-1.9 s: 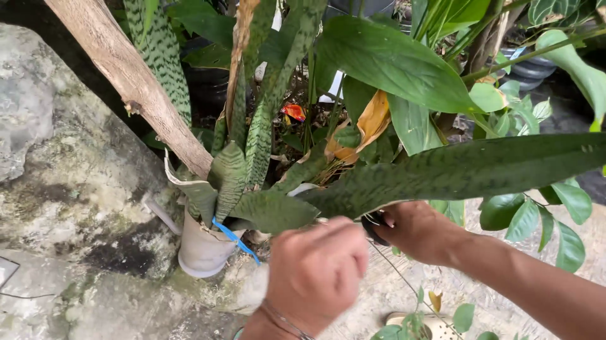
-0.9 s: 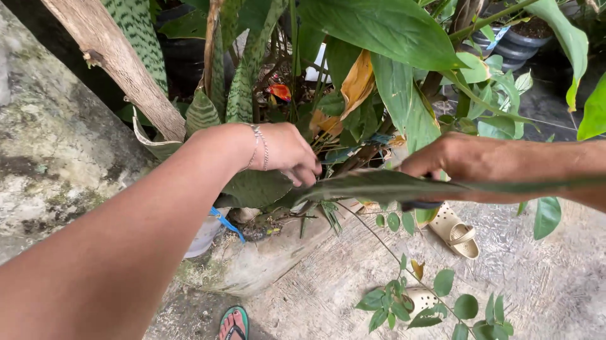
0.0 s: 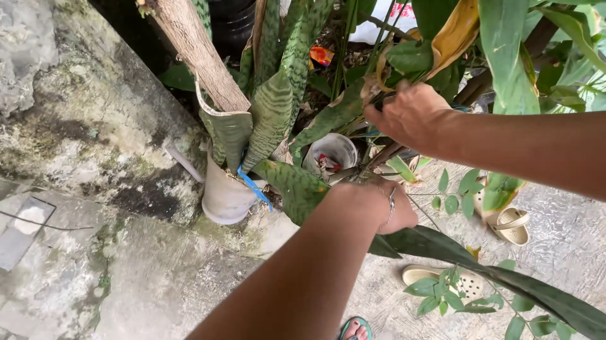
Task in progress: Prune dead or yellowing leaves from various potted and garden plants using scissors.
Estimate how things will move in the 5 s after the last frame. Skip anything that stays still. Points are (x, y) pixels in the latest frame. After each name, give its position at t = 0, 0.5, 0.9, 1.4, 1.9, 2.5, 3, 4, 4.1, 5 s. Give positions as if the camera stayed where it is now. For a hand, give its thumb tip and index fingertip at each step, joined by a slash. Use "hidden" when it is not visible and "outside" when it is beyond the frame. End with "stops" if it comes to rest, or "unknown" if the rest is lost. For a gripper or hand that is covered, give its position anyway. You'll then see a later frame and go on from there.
black-handled scissors: hidden hidden (368, 143) (369, 100) (433, 48) (375, 142) (388, 115) (417, 50) (411, 56) (469, 39)
large withered yellow-brown leaf: (454, 36) (454, 36) (518, 116) (400, 195) (414, 194) (432, 208) (471, 210) (473, 184) (471, 177) (467, 165)
curled dry orange leaf: (379, 71) (379, 71) (379, 71) (379, 71) (379, 71) (364, 103) (405, 82) (395, 64) (388, 56) (405, 123)
left hand: (413, 214)/(394, 197) (408, 187)/(403, 183) (354, 152)/(351, 155) (327, 148)/(339, 149) (319, 145)/(324, 149) (310, 154)/(313, 159) (304, 159)/(307, 165) (350, 128)/(351, 137) (351, 123)/(354, 130) (379, 123)/(390, 128)
right hand: (406, 120)/(375, 104) (398, 118)/(372, 92) (365, 154)/(370, 142) (379, 113)/(372, 91) (436, 45)/(429, 46) (387, 146)/(382, 129) (400, 130)/(359, 116) (431, 74)/(418, 43) (428, 80)/(413, 47) (479, 34)/(460, 20)

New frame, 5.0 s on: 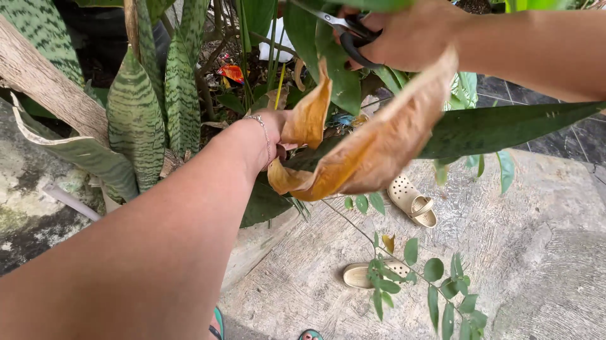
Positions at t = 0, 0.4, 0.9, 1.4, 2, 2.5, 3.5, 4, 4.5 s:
black-handled scissors: (348, 30) (352, 76) (327, 98) (306, 100) (301, 101) (288, 60) hidden hidden (298, 70)
large withered yellow-brown leaf: (383, 146) (368, 202) (318, 235) (297, 238) (297, 239) (289, 238) (289, 232) (278, 213) (264, 208)
curled dry orange leaf: (311, 113) (303, 132) (311, 146) (299, 176) (296, 180) (294, 169) (288, 142) (288, 131) (297, 140)
left hand: (297, 117)/(308, 120) (282, 131)/(290, 125) (274, 143)/(280, 134) (269, 143)/(275, 132) (267, 142)/(275, 133) (262, 141)/(271, 130) (260, 138)/(273, 134) (256, 127)/(274, 124) (264, 134)/(277, 131)
right hand: (353, 25)/(339, 13) (352, 78)/(335, 46) (332, 93)/(321, 79) (330, 109)/(293, 82) (334, 107)/(293, 81) (312, 68)/(313, 42) unknown

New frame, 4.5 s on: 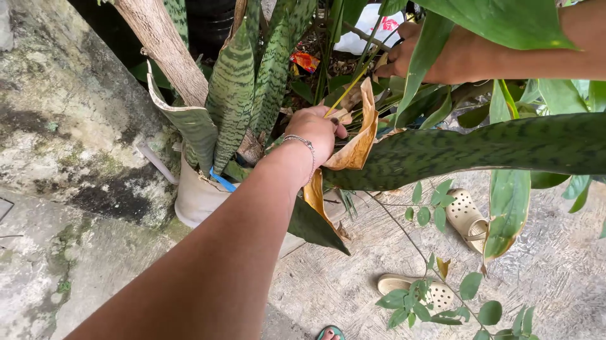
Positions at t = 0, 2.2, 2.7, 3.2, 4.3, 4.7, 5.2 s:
black-handled scissors: (381, 64) hidden (349, 95) (349, 38) (402, 170) (355, 219) (211, 311)
large withered yellow-brown leaf: (317, 200) (285, 233) (271, 238) (295, 178) (528, 301) outside outside
curled dry orange leaf: (360, 137) (331, 169) (275, 146) (284, 66) (385, 225) hidden hidden
left hand: (331, 126)/(344, 125) (292, 139)/(306, 137) (255, 146)/(267, 136) (267, 52)/(286, 51) (303, 138)/(323, 170) outside outside

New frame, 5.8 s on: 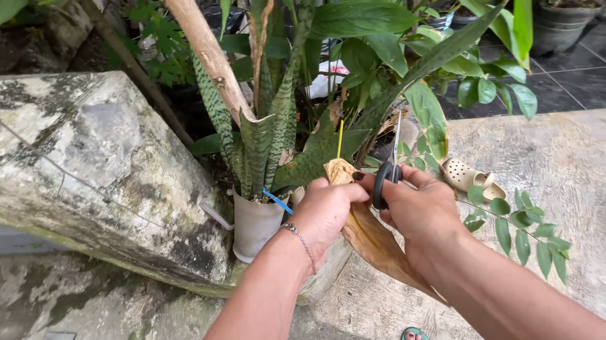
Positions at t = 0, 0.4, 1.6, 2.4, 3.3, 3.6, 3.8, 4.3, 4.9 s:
black-handled scissors: (391, 170) (413, 199) (437, 221) (421, 212) (442, 212) (543, 209) outside outside outside
large withered yellow-brown leaf: (379, 244) (403, 266) (389, 227) (350, 211) (386, 208) (475, 246) (570, 286) outside outside
small yellow-green leaf: (451, 184) (451, 184) (451, 184) (381, 210) (401, 186) (474, 211) (540, 231) outside outside
left hand: (362, 190)/(370, 191) (394, 179)/(402, 195) (411, 181)/(399, 176) (402, 195)/(383, 172) (415, 173)/(411, 170) (490, 194)/(484, 194) (574, 214)/(569, 218) outside outside
right hand: (373, 179)/(374, 173) (395, 204)/(398, 195) (435, 224)/(440, 227) (421, 213)/(424, 217) (441, 214)/(442, 219) (548, 207)/(526, 207) outside/(603, 220) outside outside

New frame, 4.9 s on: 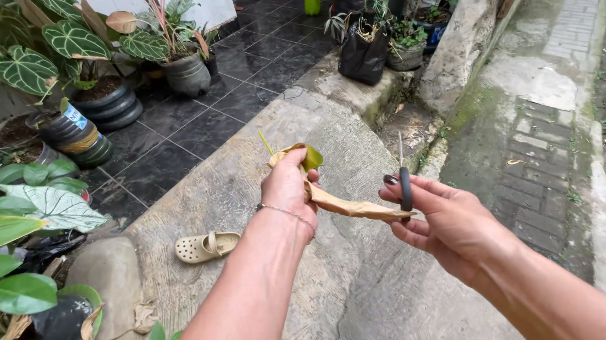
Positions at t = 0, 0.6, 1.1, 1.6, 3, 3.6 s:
black-handled scissors: (403, 179) (428, 157) (324, 58) outside outside outside
large withered yellow-brown leaf: (350, 206) (395, 184) (312, 96) (257, 8) outside outside
small yellow-green leaf: (312, 158) (365, 132) (287, 69) outside outside outside
left hand: (301, 149)/(303, 152) (357, 120)/(359, 125) (276, 60)/(279, 64) outside outside outside
right hand: (397, 183)/(387, 187) (428, 156)/(412, 163) (319, 57)/(313, 68) outside outside outside

